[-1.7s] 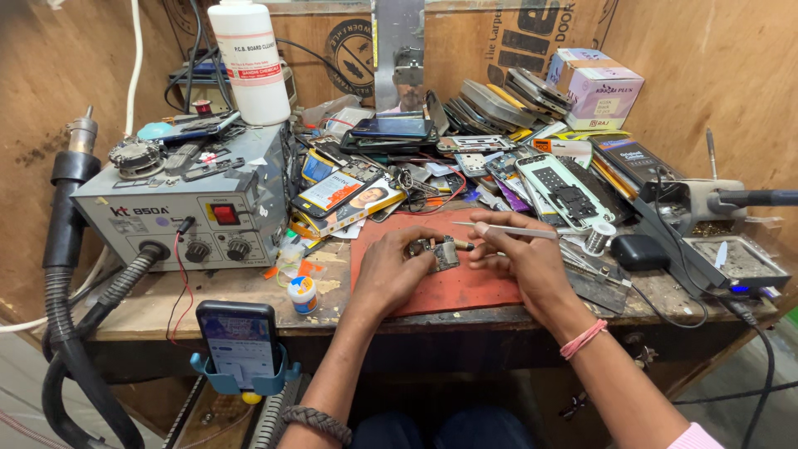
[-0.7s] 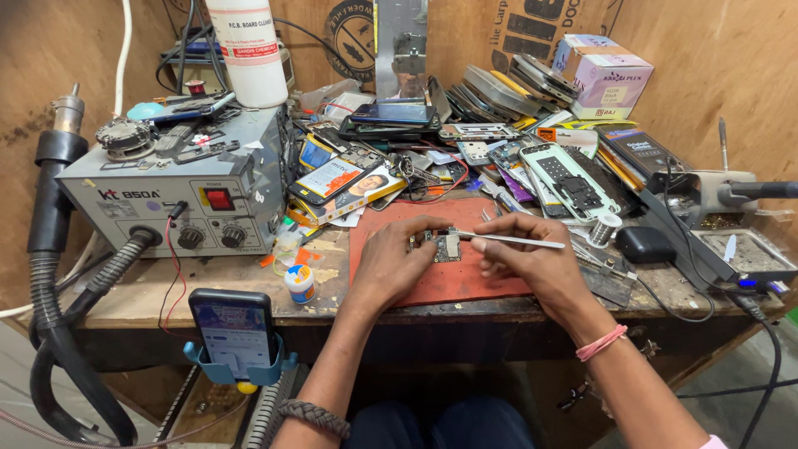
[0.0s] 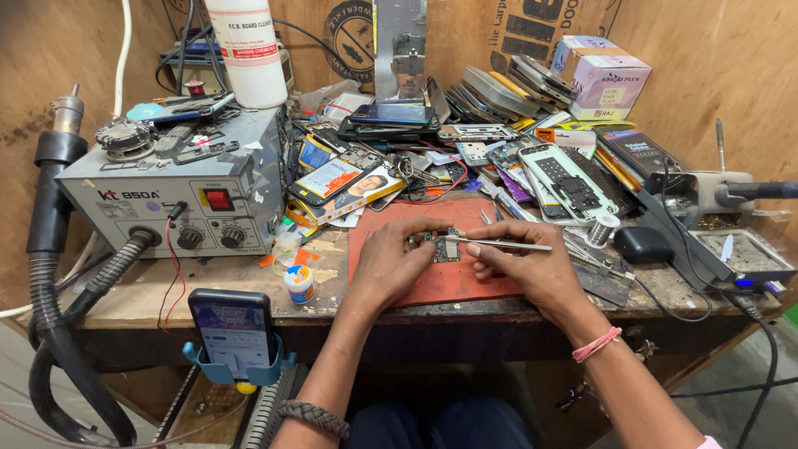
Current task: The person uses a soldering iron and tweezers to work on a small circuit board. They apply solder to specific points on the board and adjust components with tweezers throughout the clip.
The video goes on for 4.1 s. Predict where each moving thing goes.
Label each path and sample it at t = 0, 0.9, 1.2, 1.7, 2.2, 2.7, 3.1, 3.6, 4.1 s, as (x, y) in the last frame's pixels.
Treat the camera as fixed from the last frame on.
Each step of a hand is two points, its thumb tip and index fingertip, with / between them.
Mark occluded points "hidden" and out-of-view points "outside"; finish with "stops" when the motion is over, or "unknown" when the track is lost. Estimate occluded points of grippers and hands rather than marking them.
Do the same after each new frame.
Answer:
right hand: (476, 248)/(471, 238) (476, 246)/(471, 240) (482, 238)/(478, 233) (484, 242)/(481, 231) (484, 240)/(480, 232) (484, 238)/(479, 233) (487, 235)/(481, 230) (483, 240)/(480, 232) (487, 234)/(482, 229)

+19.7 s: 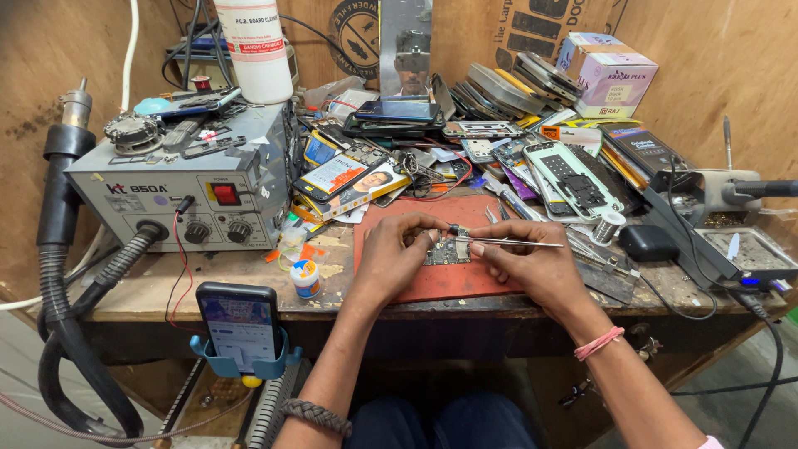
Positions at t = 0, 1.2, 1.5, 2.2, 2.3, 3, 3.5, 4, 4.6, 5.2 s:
metal tweezers: (512, 242) (524, 235) (528, 236) (524, 240) (522, 240) (528, 235) (507, 242) (508, 242) (523, 238) (515, 243)
left hand: (433, 234)/(441, 228) (433, 236)/(439, 230) (430, 232)/(438, 227) (424, 232)/(435, 225) (423, 231)/(433, 225) (428, 243)/(434, 232) (434, 249)/(443, 249) (442, 248)/(438, 218) (434, 242)/(438, 210) (428, 246)/(442, 220)
right hand: (477, 250)/(473, 237) (486, 241)/(482, 232) (491, 239)/(488, 230) (491, 242)/(487, 236) (491, 242)/(487, 236) (494, 229)/(490, 230) (473, 253)/(472, 234) (474, 250)/(472, 235) (493, 237)/(488, 230) (484, 245)/(483, 236)

